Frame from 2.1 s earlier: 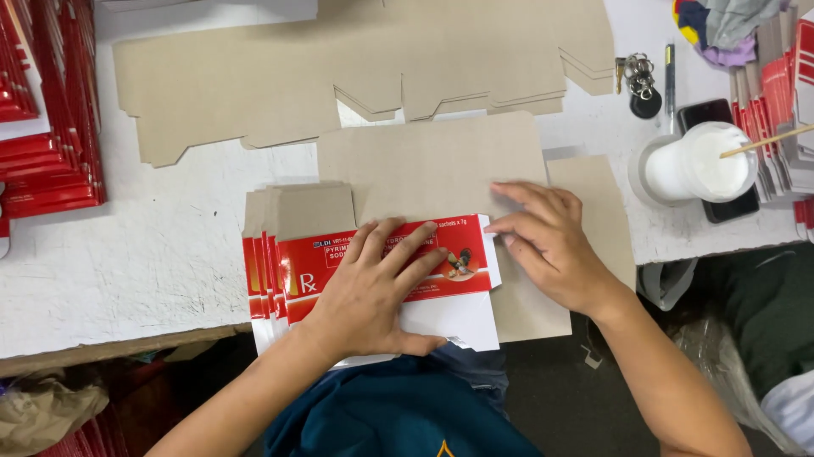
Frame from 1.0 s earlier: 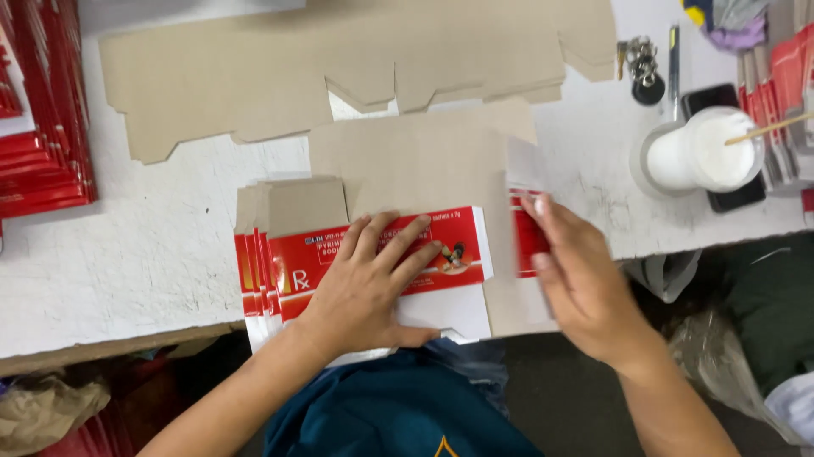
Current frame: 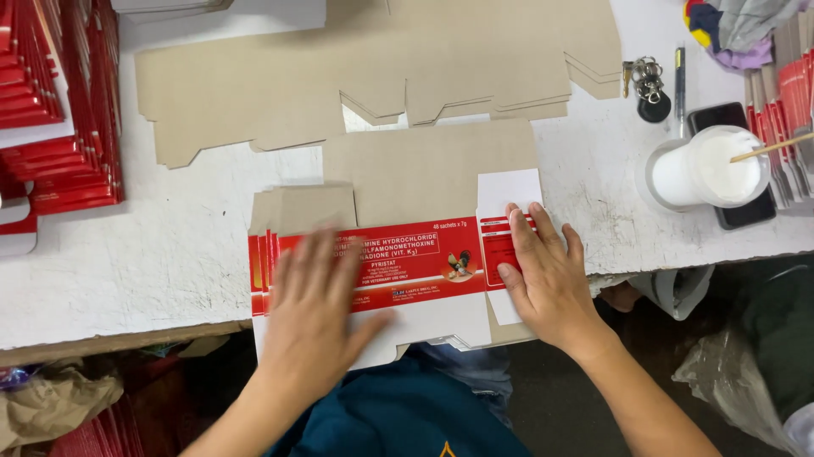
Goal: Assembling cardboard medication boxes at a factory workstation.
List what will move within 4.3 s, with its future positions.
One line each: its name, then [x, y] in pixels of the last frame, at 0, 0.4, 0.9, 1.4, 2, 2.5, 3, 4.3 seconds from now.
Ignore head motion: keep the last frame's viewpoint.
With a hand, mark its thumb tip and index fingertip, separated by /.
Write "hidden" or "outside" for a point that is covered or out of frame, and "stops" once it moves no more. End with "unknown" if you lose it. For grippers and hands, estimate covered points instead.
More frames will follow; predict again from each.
red and white medication carton with brown inside: [397, 57] [397, 57] [397, 57] [392, 43] [345, 275] [388, 256] [388, 263] [441, 241]
left hand: [405, 340]/[373, 251] [366, 310]/[334, 247] [505, 306]/[496, 243] [504, 308]/[496, 244] [516, 332]/[507, 263] outside/[513, 404] unknown
right hand: [501, 267]/[517, 210] [504, 267]/[519, 209] [520, 212]/[531, 137] [469, 94]/[436, 33] [491, 318]/[460, 277] [498, 252]/[511, 195] [495, 254]/[523, 188] [490, 261]/[535, 186]

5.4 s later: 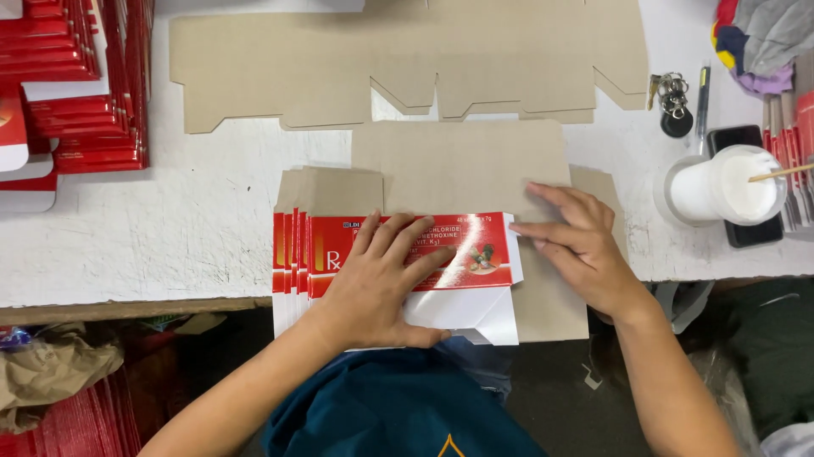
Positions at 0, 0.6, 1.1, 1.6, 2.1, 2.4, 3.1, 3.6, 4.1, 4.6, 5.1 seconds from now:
red and white medication carton with brown inside: [445, 235] [453, 229] [441, 223] [443, 216] [447, 220] [443, 233] [438, 234] [438, 234] hidden hidden hidden
red and white medication carton with brown inside: [426, 51] [426, 51] [426, 51] [426, 51] [426, 51] [426, 51] [435, 33] [416, 117] [411, 235] [423, 237] [462, 234]
left hand: [443, 338]/[448, 250] [444, 334]/[446, 249] [441, 341]/[442, 248] [374, 313]/[343, 251] [380, 312]/[345, 248] [500, 300]/[500, 239] [514, 299]/[513, 241] [508, 300]/[506, 247] [499, 318]/[498, 279] [460, 282]/[456, 242] [352, 319]/[334, 253]
right hand: [539, 247]/[514, 227] [551, 302]/[524, 285] [569, 276]/[581, 216] [520, 276]/[547, 221] [520, 275]/[544, 221] [514, 271]/[538, 217] [493, 101]/[479, 29] [570, 181]/[558, 153] [517, 246]/[535, 188] [520, 240]/[539, 186] [519, 240]/[547, 182]

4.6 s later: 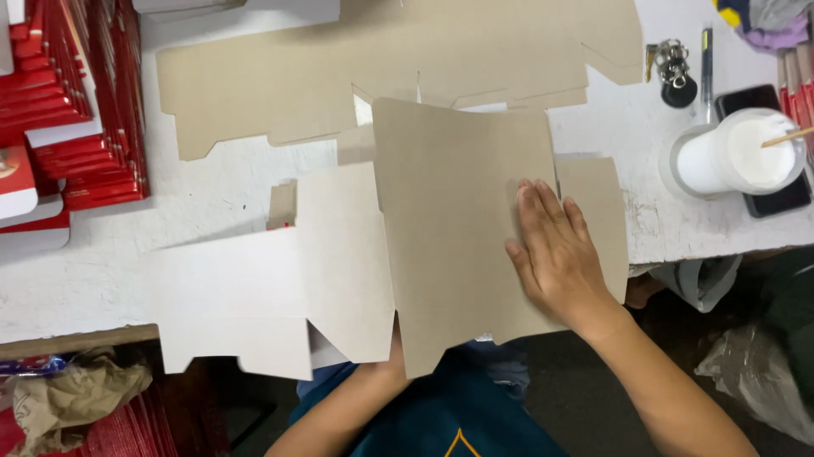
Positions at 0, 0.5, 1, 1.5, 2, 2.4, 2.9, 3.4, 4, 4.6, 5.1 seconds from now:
red and white medication carton with brown inside: [401, 254] [438, 245] [444, 228] [451, 229] [457, 233] [458, 230] [449, 233] [441, 237] [443, 236] [421, 241] [419, 236]
left hand: [452, 291]/[444, 252] [344, 338]/[323, 274] [357, 329]/[328, 274] [448, 347]/[445, 243] [448, 353]/[433, 237] [451, 346]/[432, 236] [445, 339]/[440, 243] [446, 345]/[436, 249] [444, 344]/[434, 250] [439, 343]/[433, 250] [435, 345]/[429, 247]
right hand: [511, 243]/[525, 187] [511, 243]/[533, 183] [487, 269]/[539, 182] [488, 269]/[533, 186] [700, 196]/[756, 164] [695, 195]/[744, 169] [758, 219]/[750, 202] [512, 244]/[500, 227] [522, 282]/[505, 269] [536, 268]/[544, 212] [506, 271]/[523, 214]

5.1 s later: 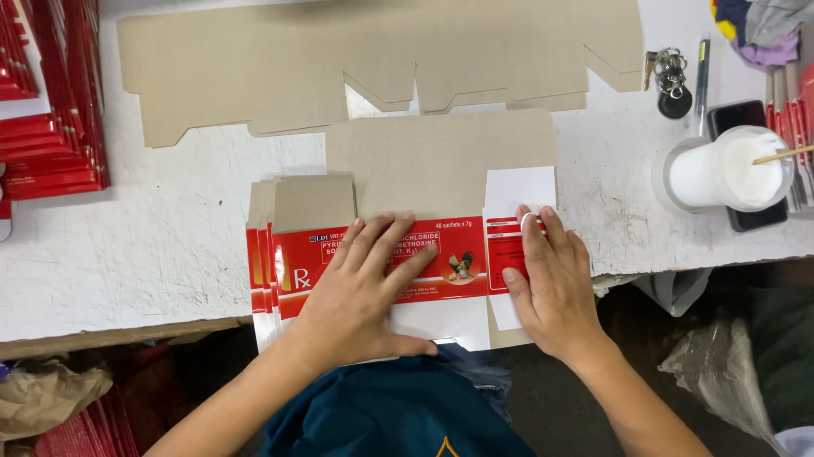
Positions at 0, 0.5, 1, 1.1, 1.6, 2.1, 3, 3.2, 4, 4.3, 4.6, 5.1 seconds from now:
red and white medication carton with brown inside: [401, 43] [401, 43] [401, 43] [401, 43] [412, 20] [427, 52] [391, 248] [391, 249] [445, 222] [446, 223] [446, 216] [442, 224]
left hand: [431, 350]/[428, 246] [361, 319]/[326, 243] [501, 305]/[499, 242] [502, 305]/[499, 241] [501, 302]/[494, 237] [506, 298]/[502, 232] [486, 292]/[490, 252] [477, 290]/[482, 252] [341, 310]/[312, 253] [343, 313]/[312, 253] [349, 302]/[318, 237] [419, 341]/[417, 231]
right hand: [506, 273]/[528, 215] [508, 272]/[530, 216] [519, 254]/[548, 188] [526, 208]/[557, 135] [482, 84]/[455, 15] [625, 63]/[638, 30] [496, 254]/[516, 191] [500, 257]/[522, 194] [503, 248]/[550, 177] [484, 267]/[542, 181] [482, 266]/[540, 181] [517, 253]/[564, 173]

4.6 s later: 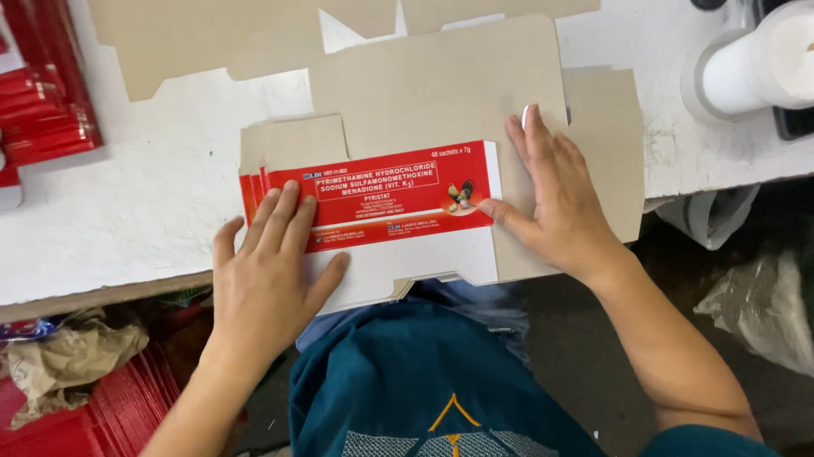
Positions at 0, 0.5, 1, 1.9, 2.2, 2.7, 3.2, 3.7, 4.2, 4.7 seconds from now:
red and white medication carton with brown inside: [439, 163] [433, 171] [422, 183] [433, 172] [409, 173] [411, 177] [406, 179] [409, 178] [417, 180] [419, 183]
left hand: [343, 257]/[305, 193] [418, 293]/[403, 177] [421, 296]/[403, 193] [423, 293]/[406, 189] [419, 292]/[404, 189] [419, 293]/[402, 189] [386, 293]/[353, 195] [379, 267]/[345, 189] [504, 246]/[496, 179] [506, 249]/[497, 180]
right hand: [481, 212]/[535, 109] [515, 193]/[562, 97] [524, 184]/[495, 163] [681, 189]/[677, 135] [549, 213]/[558, 142] [509, 210]/[533, 141] [506, 213]/[525, 144] [507, 214]/[528, 145] [521, 122]/[555, 17] [463, 14]/outside

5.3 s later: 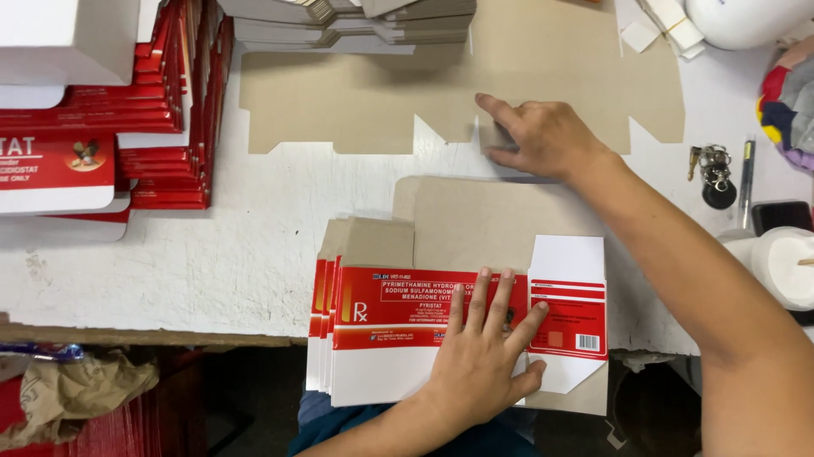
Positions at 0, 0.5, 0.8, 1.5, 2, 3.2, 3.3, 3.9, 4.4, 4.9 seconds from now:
red and white medication carton with brown inside: [471, 89] [472, 87] [491, 93] [456, 306] [469, 306] [515, 300] [515, 304] [488, 300] [484, 298] [494, 293]
left hand: [541, 367]/[541, 304] [540, 366]/[540, 305] [541, 366]/[543, 303] [537, 349]/[545, 314] [504, 334]/[505, 303] [402, 355]/[383, 298] [443, 365]/[420, 288] [470, 405]/[472, 301] stops
right hand: [490, 152]/[481, 99] [505, 118]/[482, 92] [534, 100]/[528, 50] [547, 320]/[576, 261] [541, 326]/[571, 272] [528, 334]/[589, 268] [527, 333]/[588, 267] [582, 324]/[573, 280] [565, 313]/[539, 290] [591, 388]/[564, 365]

